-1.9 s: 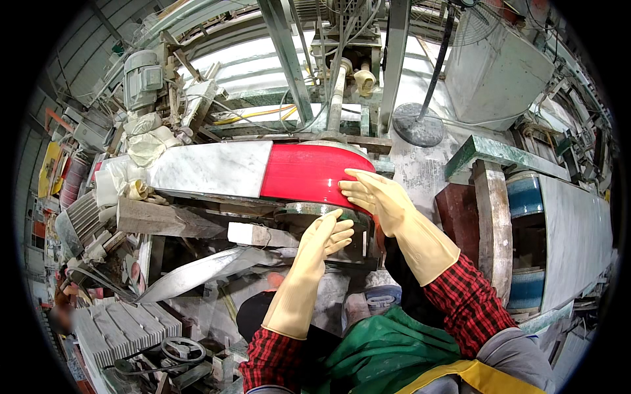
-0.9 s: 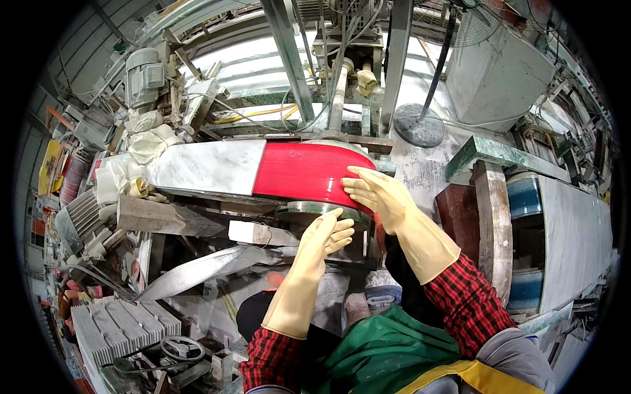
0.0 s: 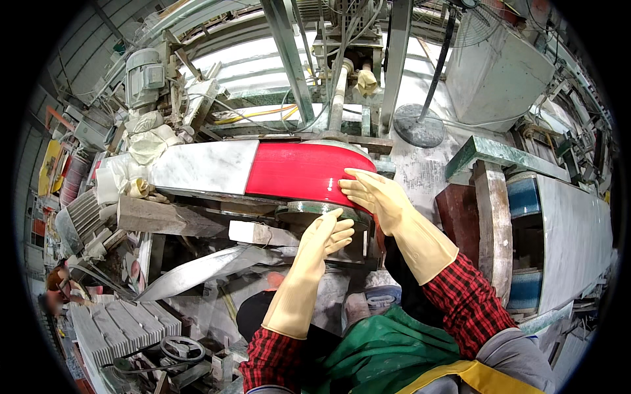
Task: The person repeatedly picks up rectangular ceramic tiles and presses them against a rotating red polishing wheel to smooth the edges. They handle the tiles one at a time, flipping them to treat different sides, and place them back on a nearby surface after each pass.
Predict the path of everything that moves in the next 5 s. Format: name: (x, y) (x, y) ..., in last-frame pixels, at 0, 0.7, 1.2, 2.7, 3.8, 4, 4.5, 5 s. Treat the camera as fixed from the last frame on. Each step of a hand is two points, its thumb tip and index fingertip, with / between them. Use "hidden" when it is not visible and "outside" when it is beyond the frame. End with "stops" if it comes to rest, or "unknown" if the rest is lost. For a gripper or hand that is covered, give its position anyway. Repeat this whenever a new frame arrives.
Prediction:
white marble rectangular tile: (561, 241) (561, 241) (553, 236) (557, 233) (239, 194) (218, 212) (275, 184) (276, 179)
left hand: (330, 217)/(339, 214) (326, 216)/(336, 213) (326, 230)/(334, 228) (328, 241)/(336, 238) (213, 216)/(220, 190) (219, 210)/(229, 183) (262, 188)/(273, 166) (298, 198)/(291, 181)
right hand: (362, 173)/(349, 173) (386, 155)/(373, 151) (538, 219)/(550, 211) (559, 246)/(564, 241) (361, 135)/(365, 106) (389, 137)/(371, 140) (405, 158)/(403, 158) (404, 158)/(402, 156)

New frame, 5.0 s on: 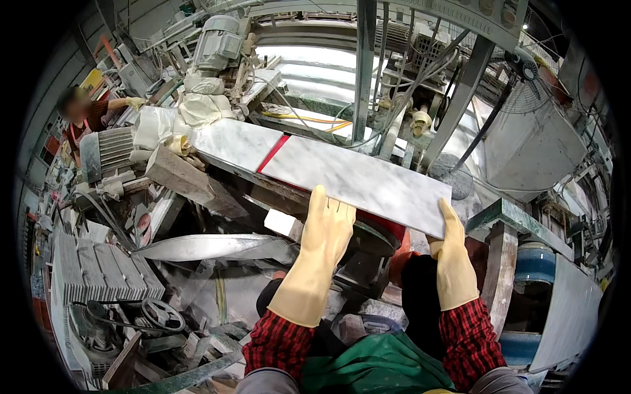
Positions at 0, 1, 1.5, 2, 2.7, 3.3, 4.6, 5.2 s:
white marble rectangular tile: (361, 183) (347, 181) (340, 182) (320, 172) stops
left hand: (342, 208)/(341, 191) (328, 234)/(334, 228) (331, 235)/(336, 229) (333, 237)/(336, 232) (345, 234)/(346, 229) (342, 236)/(344, 230) (344, 232)/(351, 226) (343, 234)/(349, 228)
right hand: (443, 200)/(439, 198) (409, 195)/(410, 191) (407, 195)/(420, 184) (398, 203)/(417, 191) (402, 199)/(414, 186) (399, 203)/(405, 188) (398, 206)/(399, 191) (399, 205)/(397, 192)

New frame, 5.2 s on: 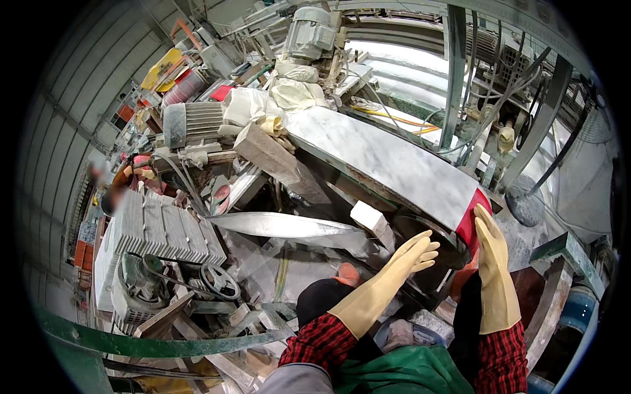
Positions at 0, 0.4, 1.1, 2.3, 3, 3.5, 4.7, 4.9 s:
right hand: (479, 219)/(479, 206) (478, 220)/(477, 207) (477, 220)/(473, 207) (474, 220)/(468, 209) stops

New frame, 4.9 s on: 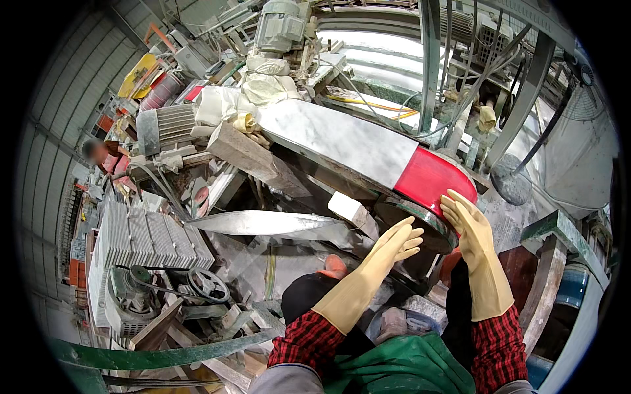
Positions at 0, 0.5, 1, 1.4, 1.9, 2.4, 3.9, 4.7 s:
white marble rectangular tile: (582, 328) (582, 328) (582, 328) (582, 328) (582, 328) hidden (399, 176) (444, 189)
right hand: (459, 202)/(451, 193) (461, 201)/(452, 192) (460, 202)/(452, 192) (466, 199)/(458, 190) (568, 309)/(586, 299) (571, 345)/(577, 340) (432, 208)/(425, 178) (526, 215)/(517, 218)

